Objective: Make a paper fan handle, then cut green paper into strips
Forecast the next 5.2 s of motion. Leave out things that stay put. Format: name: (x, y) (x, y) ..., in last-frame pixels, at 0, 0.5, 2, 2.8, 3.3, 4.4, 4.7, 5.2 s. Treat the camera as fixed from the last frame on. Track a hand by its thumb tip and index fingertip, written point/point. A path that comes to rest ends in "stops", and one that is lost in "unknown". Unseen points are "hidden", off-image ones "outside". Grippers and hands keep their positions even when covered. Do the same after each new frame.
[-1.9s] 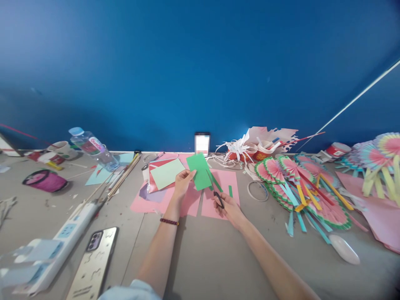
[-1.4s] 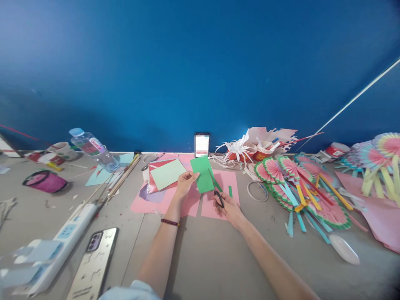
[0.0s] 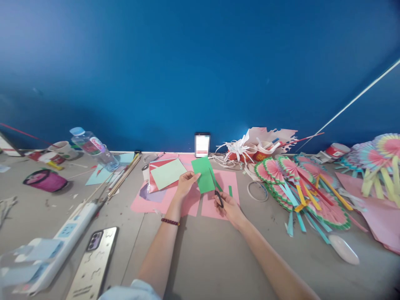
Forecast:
left hand: (201, 174)/(195, 181) (201, 174)/(195, 181) (197, 171)/(196, 178) (203, 175)/(202, 176) (207, 179)/(205, 179) stops

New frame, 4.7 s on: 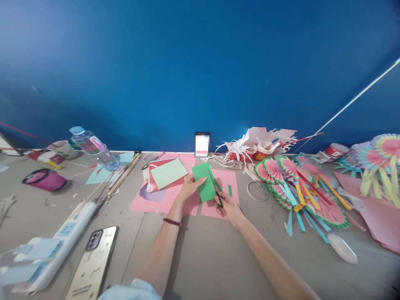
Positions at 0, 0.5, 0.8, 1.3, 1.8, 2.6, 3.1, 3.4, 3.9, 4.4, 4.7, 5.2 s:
dark green paper sheet: (204, 182) (204, 182) (204, 182) (205, 183) (208, 187) (207, 186) (208, 187) (208, 187) (207, 187) (193, 176) (178, 172) (161, 171)
black-handled scissors: (217, 194) (217, 194) (217, 194) (217, 194) (219, 195) (219, 195) (219, 195) (219, 194) (219, 193) (223, 189) (225, 188) (226, 188)
left hand: (207, 179)/(206, 180) (207, 178)/(205, 180) (208, 178)/(205, 180) (209, 179)/(206, 181) (212, 184)/(209, 183) (212, 185)/(209, 183) (212, 185)/(209, 183) (212, 185)/(210, 184) (211, 184)/(209, 184) (195, 175)/(192, 176) (176, 171)/(173, 165) (163, 176)/(152, 163)
right hand: (214, 196)/(217, 199) (213, 196)/(217, 199) (214, 196)/(218, 199) (214, 196)/(219, 198) (216, 194)/(219, 197) (215, 195)/(219, 198) (215, 195)/(219, 198) (216, 194)/(220, 198) (217, 193)/(219, 198) (222, 190)/(220, 195) (227, 188)/(223, 193) (227, 188)/(223, 193)

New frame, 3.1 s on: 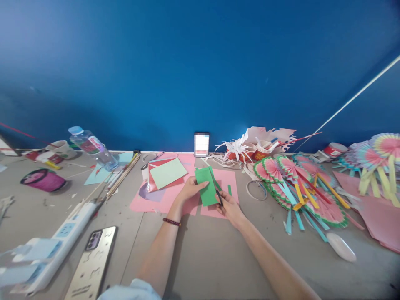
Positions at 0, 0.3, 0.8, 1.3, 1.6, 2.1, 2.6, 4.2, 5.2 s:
dark green paper sheet: (207, 186) (208, 187) (206, 186) (192, 175) (176, 170) (159, 168) (162, 181) stops
black-handled scissors: (218, 194) (218, 193) (218, 193) (222, 189) (225, 188) (225, 188) (225, 188) (222, 190) (217, 193)
pale green paper sheet: (168, 173) (168, 173) (168, 173) (168, 173) (168, 173) (168, 173) (177, 169) (192, 177) (190, 163)
left hand: (211, 184)/(208, 183) (212, 185)/(210, 184) (211, 184)/(209, 183) (194, 175)/(191, 175) (175, 171)/(172, 165) (162, 175)/(151, 163) (184, 178)/(181, 171) (185, 166)/(181, 167) (185, 166)/(182, 165)
right hand: (215, 194)/(219, 197) (216, 194)/(219, 197) (217, 193)/(219, 197) (222, 190)/(220, 194) (226, 188)/(223, 192) (226, 188)/(222, 192) (226, 188)/(222, 193) (221, 191)/(217, 194) (215, 195)/(215, 197)

